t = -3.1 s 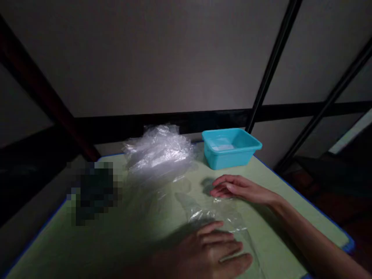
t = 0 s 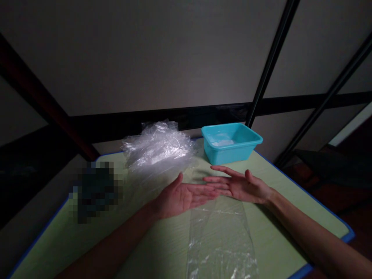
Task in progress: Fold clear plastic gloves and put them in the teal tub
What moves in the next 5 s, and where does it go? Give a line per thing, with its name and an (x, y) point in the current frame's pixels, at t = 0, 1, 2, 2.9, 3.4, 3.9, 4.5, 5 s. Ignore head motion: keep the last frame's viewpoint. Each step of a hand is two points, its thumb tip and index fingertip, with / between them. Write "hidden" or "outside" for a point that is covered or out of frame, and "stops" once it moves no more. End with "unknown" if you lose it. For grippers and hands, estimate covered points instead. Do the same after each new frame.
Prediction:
clear plastic glove: (220, 231) (218, 233) (227, 195) (221, 193) stops
left hand: (185, 172)/(214, 193) (188, 173)/(213, 191) (205, 199)/(218, 199) (196, 179)/(193, 166) (225, 239)/(231, 201) (225, 257)/(218, 207) (223, 254)/(225, 204) (218, 240)/(222, 205)
right hand: (247, 171)/(211, 168) outside (252, 205)/(249, 203) (244, 196)/(244, 184) (251, 246)/(238, 202) (250, 248)/(238, 201) (256, 245)/(243, 200) (245, 224)/(234, 201)

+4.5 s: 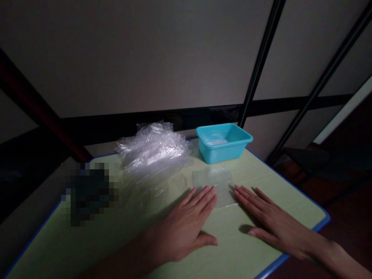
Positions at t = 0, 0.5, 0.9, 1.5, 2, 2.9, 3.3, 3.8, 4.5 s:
clear plastic glove: (214, 188) (214, 188) (214, 189) (226, 204) (218, 216) (217, 218) (217, 219) (215, 217) (212, 203)
left hand: (218, 244)/(220, 199) (214, 233)/(217, 200) (210, 219)/(212, 201) (207, 198)/(203, 204) (198, 184)/(194, 191) (197, 185)/(193, 190) (196, 183)/(192, 191) (196, 182)/(193, 190) (185, 176)/(185, 174)
right hand: (248, 234)/(236, 194) (238, 216)/(228, 196) (245, 204)/(237, 202) (249, 184)/(248, 189) (236, 187)/(239, 192) (236, 188)/(239, 196) (236, 188)/(240, 197) (234, 190)/(238, 198) (240, 223)/(248, 231)

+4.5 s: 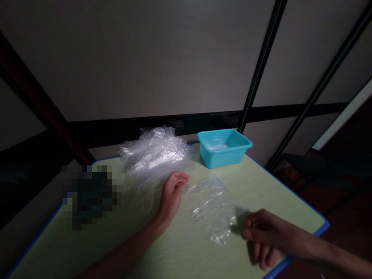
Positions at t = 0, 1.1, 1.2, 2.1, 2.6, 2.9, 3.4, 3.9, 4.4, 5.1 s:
clear plastic glove: (213, 208) (217, 217) (218, 217) (216, 216) (215, 216) (215, 216) (214, 215) (212, 213) (213, 212) (206, 192)
left hand: (186, 180)/(187, 178) (205, 199)/(205, 180) (221, 213)/(213, 182) (202, 214)/(201, 186) (198, 201)/(204, 201) (199, 201)/(205, 204) (199, 201)/(205, 203) (199, 201)/(204, 204) (192, 199)/(197, 205) (189, 196)/(189, 192)
right hand: (240, 228)/(248, 237) (230, 208)/(221, 177) (223, 207)/(216, 180) (225, 205)/(216, 181) (253, 228)/(252, 235) (251, 228)/(250, 236) (250, 228)/(250, 235) (247, 223)/(231, 213) (237, 214)/(227, 210) (221, 187)/(219, 179)

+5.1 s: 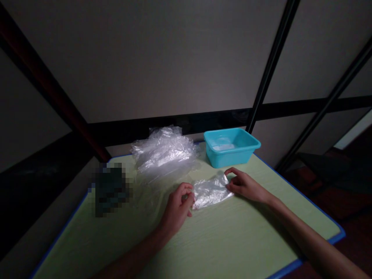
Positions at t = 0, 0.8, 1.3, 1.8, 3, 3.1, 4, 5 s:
clear plastic glove: (212, 191) (211, 191) (211, 191) (210, 192) (212, 191) (213, 191) (214, 192) (219, 200)
left hand: (194, 195)/(194, 190) (195, 203)/(188, 184) (195, 205)/(190, 185) (192, 208)/(190, 187) (193, 208)/(199, 203) (194, 208)/(199, 204) (199, 213)/(199, 216) (193, 210)/(203, 208)
right hand: (227, 186)/(225, 178) (230, 183)/(227, 174) (225, 193)/(223, 175) (226, 192)/(223, 176) (232, 187)/(225, 183) (233, 192)/(225, 187) (246, 219)/(232, 198) (254, 218)/(241, 202)

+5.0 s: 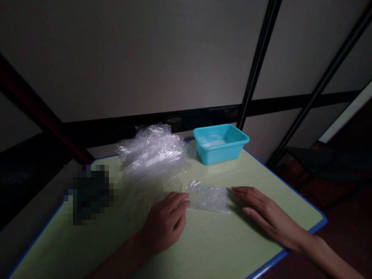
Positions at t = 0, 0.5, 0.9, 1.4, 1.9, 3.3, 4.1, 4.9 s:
left hand: (182, 210)/(192, 207) (190, 216)/(199, 216) (186, 203)/(194, 195) (235, 254)/(233, 210) (231, 262)/(233, 212) (223, 263)/(228, 213) (223, 264)/(230, 216) (194, 200)/(196, 178)
right hand: (243, 214)/(231, 198) (243, 225)/(232, 211) (242, 247)/(229, 229) (241, 234)/(232, 215) (242, 232)/(234, 216) (238, 267)/(216, 228) (244, 236)/(231, 211) (243, 232)/(230, 210)

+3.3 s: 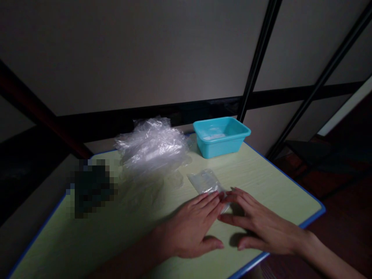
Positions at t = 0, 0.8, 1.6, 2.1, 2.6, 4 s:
clear plastic glove: (210, 191) (210, 190) (212, 193) (212, 192) (212, 193) (213, 182)
left hand: (224, 251)/(229, 205) (223, 251)/(231, 207) (194, 193)/(196, 171) (204, 212)/(209, 192) (205, 220)/(211, 204) (202, 190)/(193, 166)
right hand: (238, 254)/(216, 218) (244, 225)/(231, 202) (243, 222)/(230, 201) (243, 206)/(238, 207) (235, 205)/(241, 209) (220, 170)/(222, 171)

